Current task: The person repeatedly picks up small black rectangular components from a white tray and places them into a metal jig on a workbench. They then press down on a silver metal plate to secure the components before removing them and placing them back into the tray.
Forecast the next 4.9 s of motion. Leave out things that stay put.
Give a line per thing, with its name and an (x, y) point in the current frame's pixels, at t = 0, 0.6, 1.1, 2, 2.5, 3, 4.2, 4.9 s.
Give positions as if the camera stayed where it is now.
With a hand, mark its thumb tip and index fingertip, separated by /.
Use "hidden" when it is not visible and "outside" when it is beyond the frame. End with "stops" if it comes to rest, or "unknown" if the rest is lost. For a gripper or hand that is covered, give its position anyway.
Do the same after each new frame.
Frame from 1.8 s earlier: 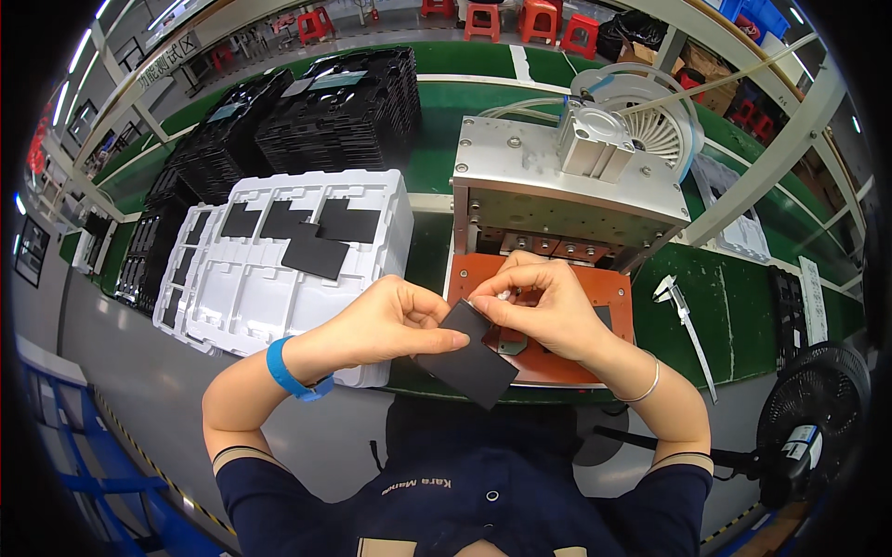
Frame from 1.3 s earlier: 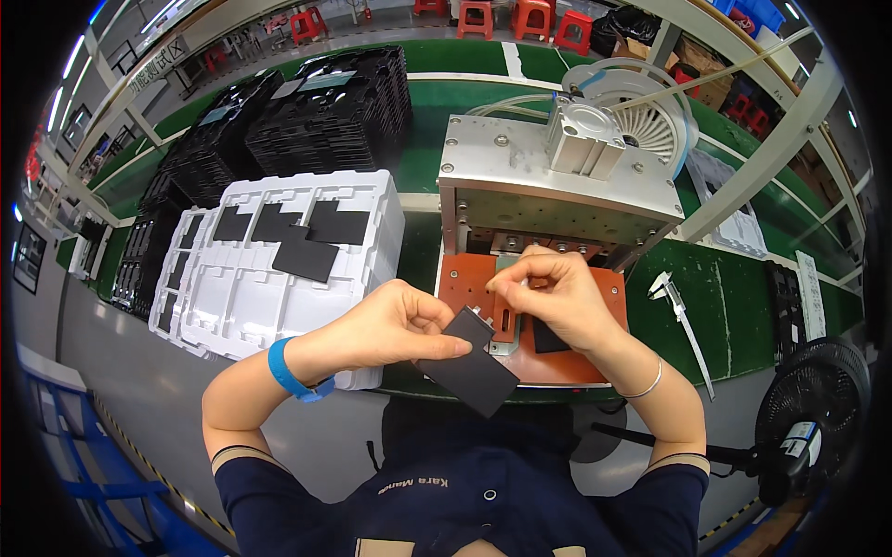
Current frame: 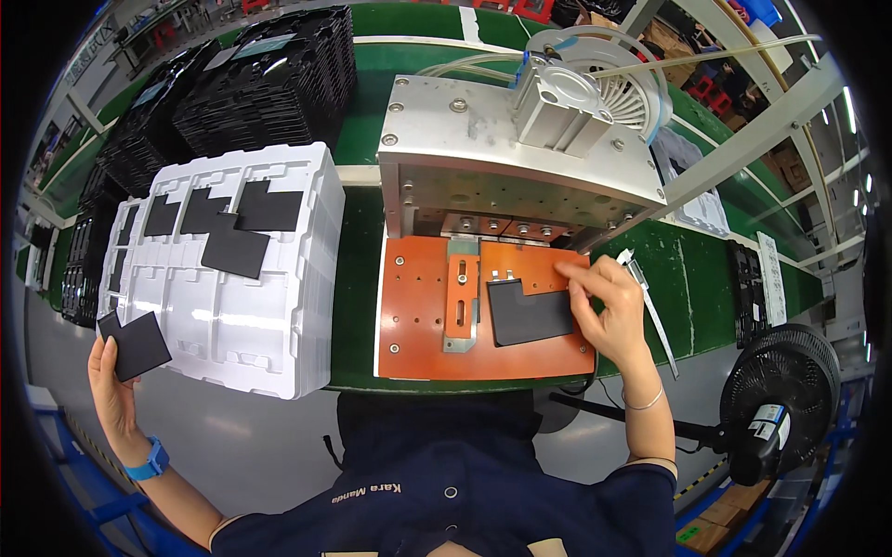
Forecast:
black L-shaped component: (137, 345) (124, 310) (146, 293) (141, 305) stops
black L-shaped component: (269, 207) (269, 207) (269, 201) (272, 189) (306, 284) (316, 297) (270, 205) (270, 205)
black L-shaped component: (236, 248) (236, 248) (236, 248) (236, 248) (236, 248) (236, 248) (236, 248) (249, 263)
left hand: (107, 336)/(113, 327) (97, 297)/(107, 291) (128, 278)/(131, 276) (221, 220)/(224, 190) (278, 283)/(286, 279) (287, 299)/(293, 295) (225, 234)/(211, 195) (249, 296)/(252, 252)
right hand: (575, 285)/(565, 267) (586, 270)/(579, 252) (293, 218)/(300, 189) (278, 212)/(285, 185) (283, 232)/(281, 217) (299, 237)/(294, 230) (561, 251)/(563, 244) (538, 350)/(548, 310)

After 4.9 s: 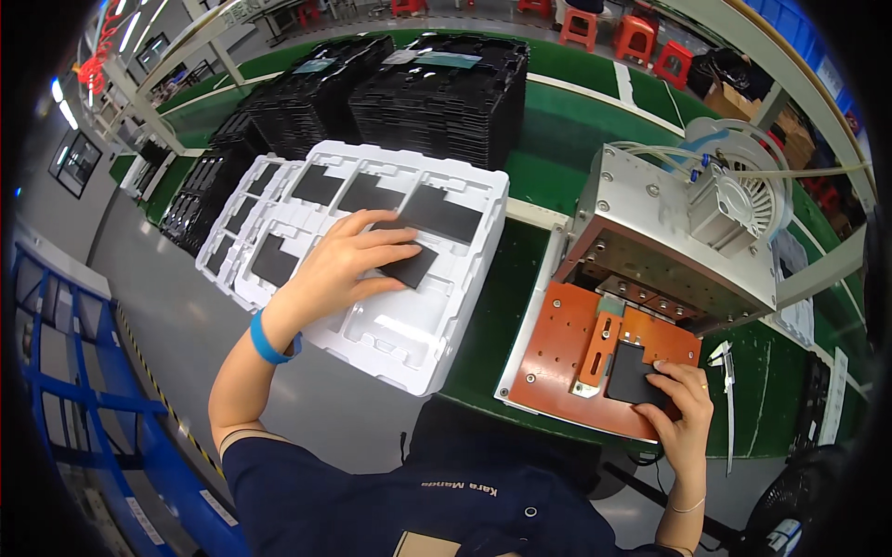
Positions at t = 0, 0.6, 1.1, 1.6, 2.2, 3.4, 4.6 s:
black L-shaped component: (636, 377) (633, 377) (609, 377) (606, 390) (615, 368) (612, 393) (628, 361)
black L-shaped component: (407, 260) (394, 246) (406, 242) stops
left hand: (394, 289)/(413, 251) (388, 284)/(419, 229) (529, 412)/(592, 372) (542, 448)/(597, 397) (550, 447)/(601, 388) (550, 438)/(598, 390) (578, 402)/(617, 360)
right hand: (633, 413)/(654, 380) (624, 413)/(644, 374) (631, 363)/(631, 345) (624, 376)/(623, 343) (624, 399)/(639, 368) (623, 402)/(640, 366) (632, 388)/(650, 365)

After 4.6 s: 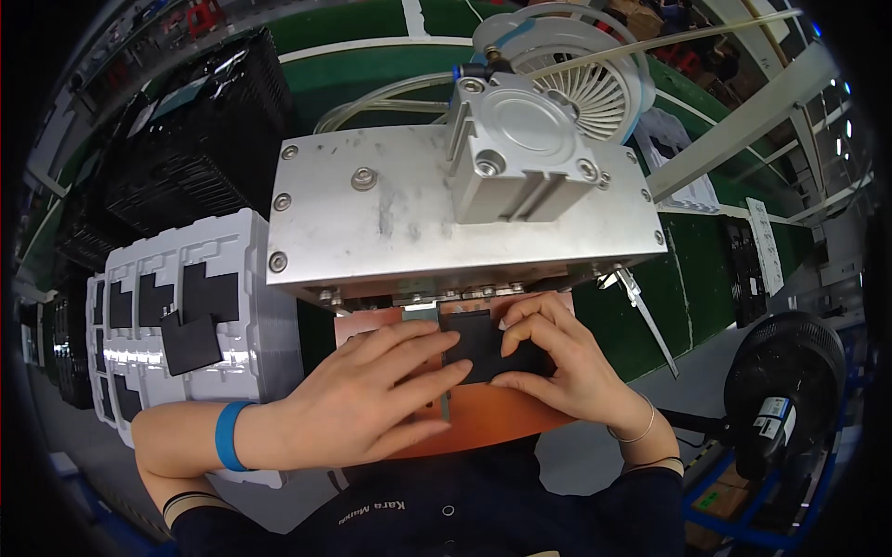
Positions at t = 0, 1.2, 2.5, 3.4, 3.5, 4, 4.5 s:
black L-shaped component: (486, 348) (418, 447) (170, 417) (162, 394) stops
black L-shaped component: (191, 344) (191, 344) (254, 386) (475, 381) (475, 381) (488, 379) (481, 338)
left hand: (437, 431)/(462, 369) (383, 446)/(355, 453) (193, 446)/(160, 405) (435, 481)/(468, 413) (433, 480)/(467, 412) (432, 485)/(464, 412) (439, 465)/(460, 377)
right hand: (504, 378)/(513, 350) (545, 321)/(544, 292) (331, 405)/(287, 370) (491, 366)/(473, 339) (490, 366)/(471, 335) (508, 393)/(508, 352) (499, 378)/(500, 340)

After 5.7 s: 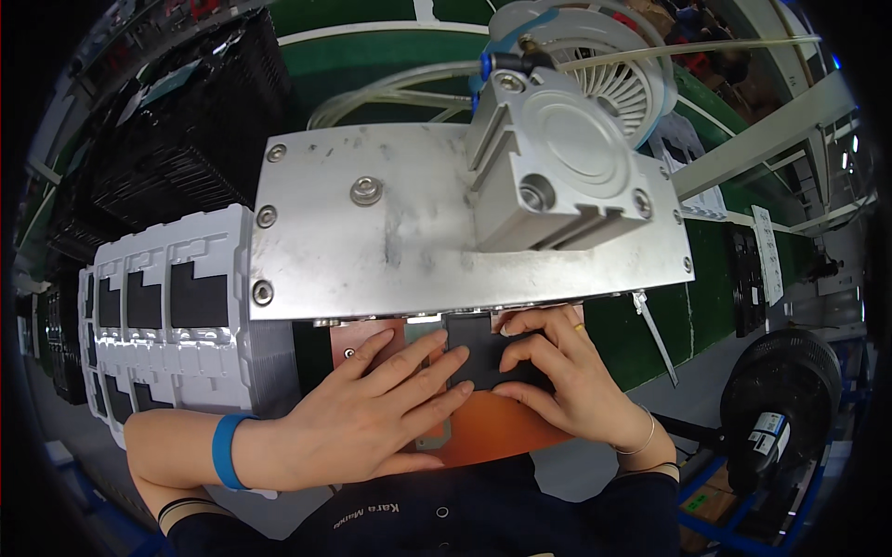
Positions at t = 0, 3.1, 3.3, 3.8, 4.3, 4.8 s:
black L-shaped component: (118, 400) (109, 397) (128, 371) (137, 368) hidden hidden
black L-shaped component: (198, 297) (70, 279) (98, 265) (106, 264) (85, 304) (85, 304)
black L-shaped component: (151, 398) (98, 331) (123, 310) (130, 311) (105, 373) hidden
black L-shaped component: (486, 354) (97, 272) (124, 257) (128, 261) (96, 325) hidden
white plastic tray: (167, 337) (89, 327) (112, 309) (118, 314) (90, 350) (90, 350)
black L-shaped component: hidden (192, 308) (192, 308) (192, 308) (192, 308) (193, 273)
left hand: (438, 466)/(462, 392) (82, 412)/(86, 401) (96, 394)/(100, 386) (119, 389)/(111, 396) (74, 355)/(62, 344) (130, 251)/(122, 264)

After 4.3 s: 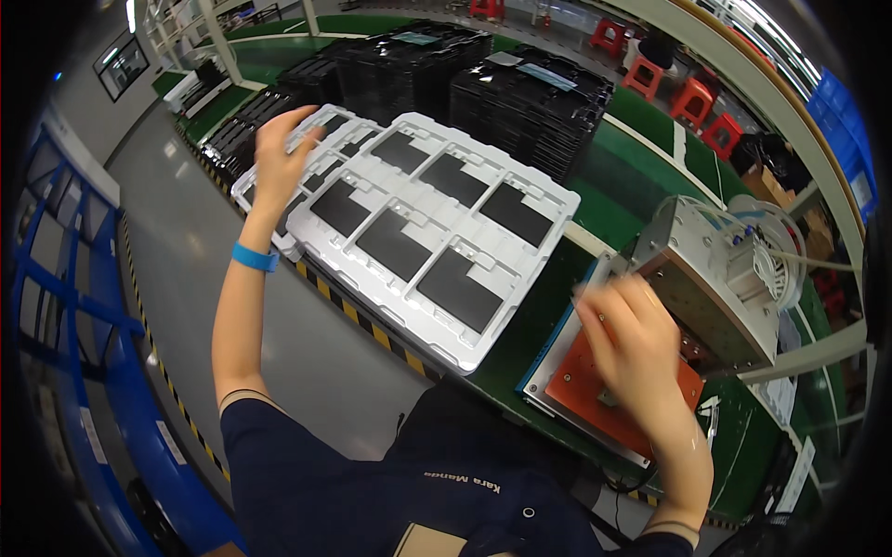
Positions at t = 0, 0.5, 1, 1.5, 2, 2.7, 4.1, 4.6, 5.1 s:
black L-shaped component: (517, 213) (498, 197) (647, 408) (642, 395) (636, 396) (638, 399) (636, 387) (647, 385) (567, 238)
black L-shaped component: (400, 152) (406, 155) (417, 188) stops
left hand: (313, 134)/(307, 117) (433, 136)/(414, 136) (443, 147)/(420, 157) (556, 371)/(569, 341) (560, 453)/(610, 410) (559, 452)/(611, 408) (582, 440)/(618, 397) (599, 426)/(639, 388) (528, 221)/(533, 206)
right hand: (572, 326)/(586, 305) (486, 217)/(522, 198) (629, 429)/(647, 405) (640, 411)/(655, 393) (640, 397)/(647, 368) (635, 420)/(656, 391) (636, 414)/(654, 388) (647, 411)/(663, 390) (608, 360)/(635, 318)

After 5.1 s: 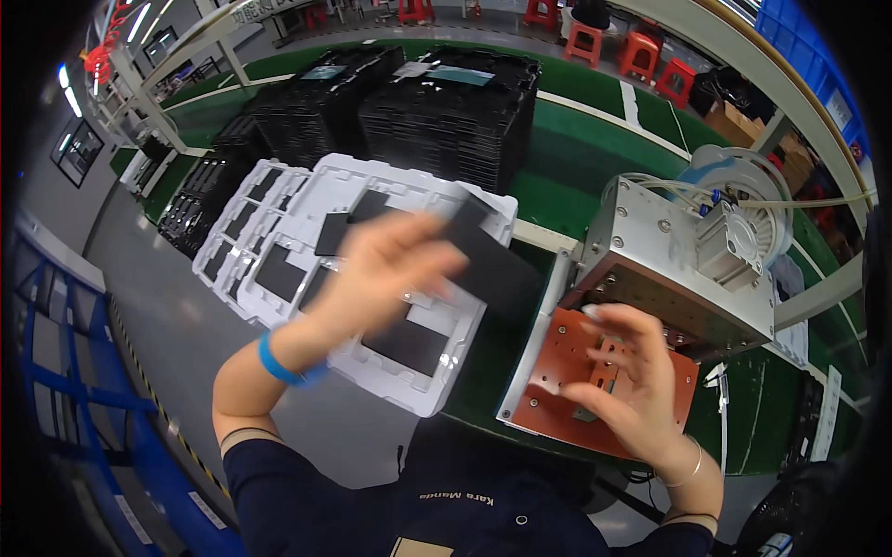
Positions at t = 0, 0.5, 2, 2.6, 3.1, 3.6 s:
black L-shaped component: (488, 260) (292, 191) (335, 200) stops
black L-shaped component: (333, 234) (341, 243) (620, 394) (623, 393) (625, 390) (631, 395)
left hand: (438, 256)/(446, 233) (305, 196)/(299, 175) (543, 464)/(595, 415) (542, 459)/(595, 415) unknown
right hand: (560, 384)/(583, 331) (353, 270)/(354, 238) (624, 387)/(626, 359) (636, 387)/(637, 363) (635, 385)/(631, 358) (622, 429)/(643, 390)

